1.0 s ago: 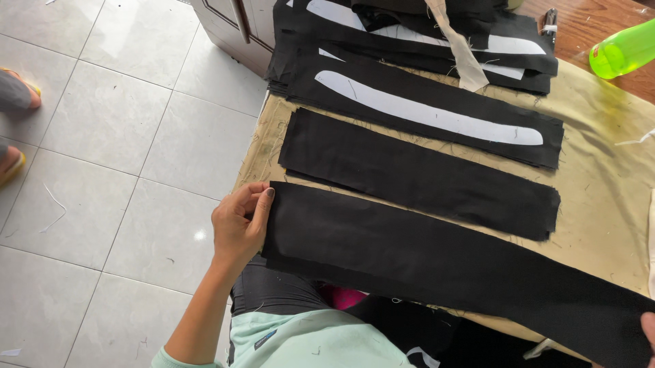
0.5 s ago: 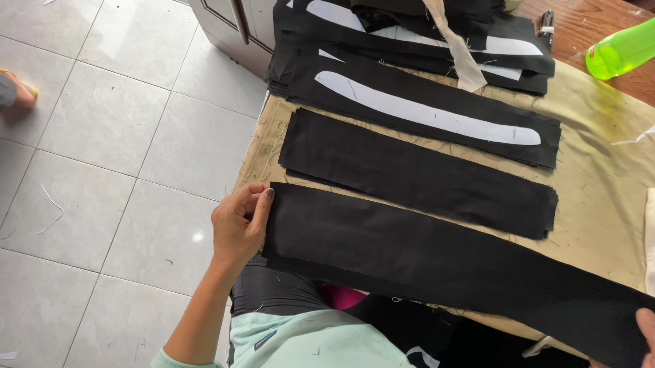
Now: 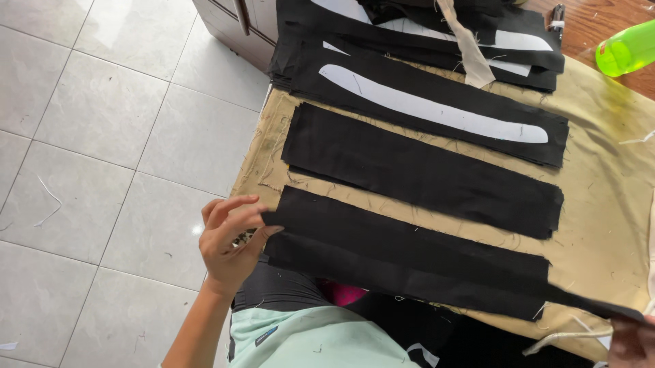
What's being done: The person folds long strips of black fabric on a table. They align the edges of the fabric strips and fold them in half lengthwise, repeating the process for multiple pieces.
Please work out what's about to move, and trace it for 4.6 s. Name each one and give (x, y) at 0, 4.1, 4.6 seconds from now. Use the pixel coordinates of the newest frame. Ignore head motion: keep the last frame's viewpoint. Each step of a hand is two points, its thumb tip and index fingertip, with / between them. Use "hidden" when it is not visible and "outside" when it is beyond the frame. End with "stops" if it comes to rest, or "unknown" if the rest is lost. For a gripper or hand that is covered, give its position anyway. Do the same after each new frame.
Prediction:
plain black fabric strip: (435, 266) (458, 276) (410, 195)
left hand: (280, 229)/(266, 219) (275, 223)/(287, 226) (274, 159)/(271, 159)
right hand: (641, 307)/(614, 298) (624, 332)/(654, 333) (566, 249)/(579, 240)

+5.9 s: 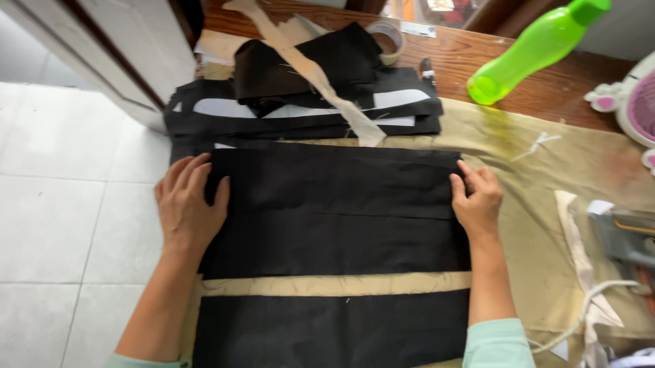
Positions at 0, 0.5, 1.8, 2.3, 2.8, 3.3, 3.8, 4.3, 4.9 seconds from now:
plain black fabric strip: (336, 184) (337, 183) (345, 189) (360, 295) (360, 258) (407, 260) (365, 328) (361, 276) (345, 249)
black fabric strip with white interfacing: hidden hidden (345, 180) (356, 294) (358, 258) (410, 243) (364, 286) hidden hidden
left hand: (226, 184)/(213, 173) (227, 184)/(216, 179) (225, 187)/(213, 179) (218, 192)/(205, 191) (195, 186)/(194, 175) (209, 239)/(204, 231) (182, 277)/(177, 266) (200, 250)/(198, 248) (216, 240)/(207, 228)
right hand: (454, 181)/(460, 167) (455, 179)/(456, 172) (473, 215)/(495, 213) unknown

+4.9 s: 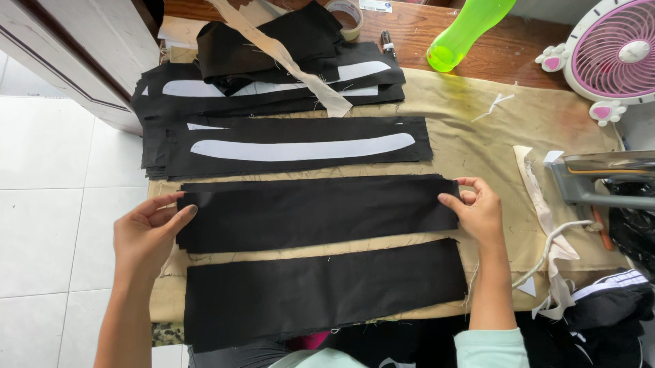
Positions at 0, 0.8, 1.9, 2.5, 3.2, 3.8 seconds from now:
plain black fabric strip: (327, 292) (327, 292) (327, 292) (323, 291) (324, 294) (357, 310)
left hand: (194, 213)/(185, 204) (189, 207)/(183, 196) (200, 295)/(195, 277) (201, 292)/(200, 283) (247, 309)/(252, 297) (334, 323)/(342, 288)
right hand: (441, 205)/(455, 192) (440, 199)/(459, 183) (442, 268)/(448, 253) (445, 265)/(455, 272) (381, 320)/(383, 322) (354, 356)/(338, 355)

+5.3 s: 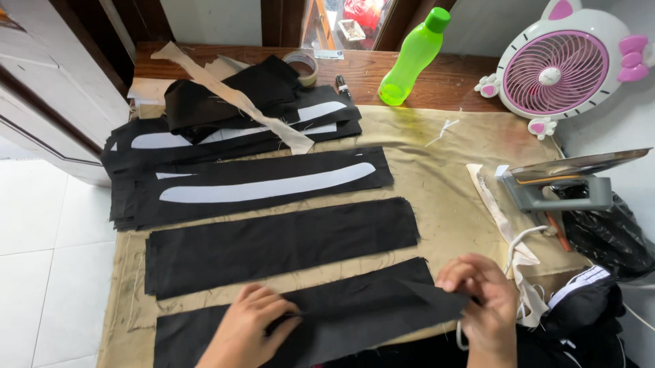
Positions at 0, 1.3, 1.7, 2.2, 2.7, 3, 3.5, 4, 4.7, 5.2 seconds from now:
plain black fabric strip: (343, 312) (287, 201) (292, 200) (289, 200) (290, 201) (290, 201) (290, 200) (291, 199) (287, 218) (291, 226)
black fabric strip with white interfacing: (271, 187) (271, 187) (271, 187) (271, 187) (271, 187) (284, 175) (286, 175) (288, 173) (290, 222) (299, 224)
left hand: (300, 323)/(298, 317) (191, 214)/(185, 208) (191, 218)/(187, 212) (189, 220)/(186, 211) (190, 219)/(187, 212) (191, 218)/(188, 212) (191, 218)/(187, 212) (190, 218)/(186, 212) (176, 218)/(151, 199) (154, 235)/(157, 212)
right hand: (452, 303)/(459, 267) (377, 177)/(379, 162) (377, 178)/(379, 167) (378, 175)/(380, 159) (378, 175)/(379, 168) (378, 174)/(383, 172) (379, 175)/(385, 175) (384, 171)/(388, 173) (405, 232)/(407, 245) (408, 237)/(415, 242)

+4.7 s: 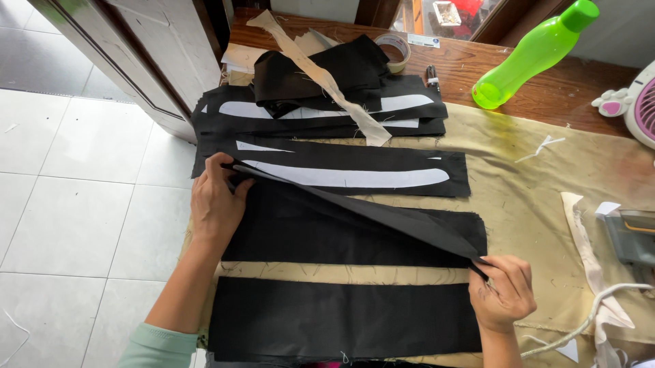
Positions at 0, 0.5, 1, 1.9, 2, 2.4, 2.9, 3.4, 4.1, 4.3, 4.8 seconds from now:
plain black fabric strip: (353, 213) (355, 222) (376, 250) (359, 257) (358, 257) (363, 261) (366, 274) (358, 267) (356, 236) (356, 236) (349, 240)
black fabric strip with white interfacing: (350, 215) (361, 220) (374, 226) hidden hidden hidden (367, 246) hidden hidden hidden hidden
left hand: (248, 190)/(230, 167) (226, 201)/(233, 181) (220, 238)/(226, 229) (233, 239)/(213, 260) (233, 238)/(207, 259) (231, 249)/(231, 231) (216, 268)/(215, 251) (219, 240)/(213, 232) (235, 215)/(230, 210) (236, 216)/(228, 209) (232, 304)/(227, 281)
right hand: (479, 256)/(477, 270) (480, 262)/(488, 269) (531, 263)/(548, 262) (498, 264)/(534, 241) (498, 263)/(534, 242) (507, 265)/(542, 245) (533, 303)/(562, 282) (510, 277)/(521, 269) (476, 230)/(498, 218) (474, 227)/(498, 219) (484, 308)/(493, 298)

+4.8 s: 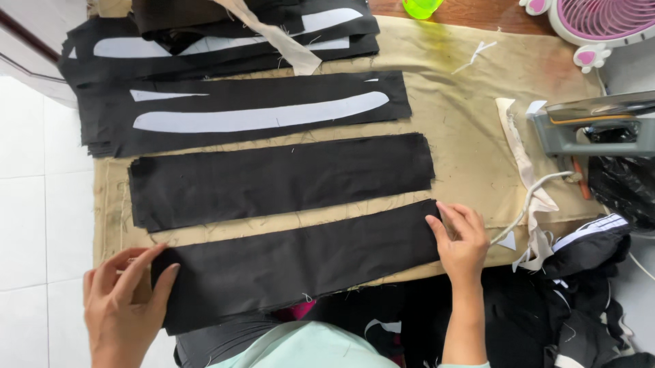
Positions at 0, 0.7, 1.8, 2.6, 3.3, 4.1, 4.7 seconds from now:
plain black fabric strip: (304, 264) (304, 264) (307, 242) (314, 237) (291, 173) (291, 119) (290, 120)
left hand: (174, 273)/(161, 252) (189, 321)/(182, 297) (158, 254)/(159, 266) (153, 274)/(164, 260) (139, 186)/(136, 181) (168, 130)/(162, 125) (168, 132)/(163, 127)
right hand: (433, 221)/(440, 210) (432, 221)/(437, 215) (445, 219)/(457, 237) (459, 212)/(489, 242) (428, 138)/(433, 129) (397, 100)/(401, 87) (398, 101)/(401, 90)

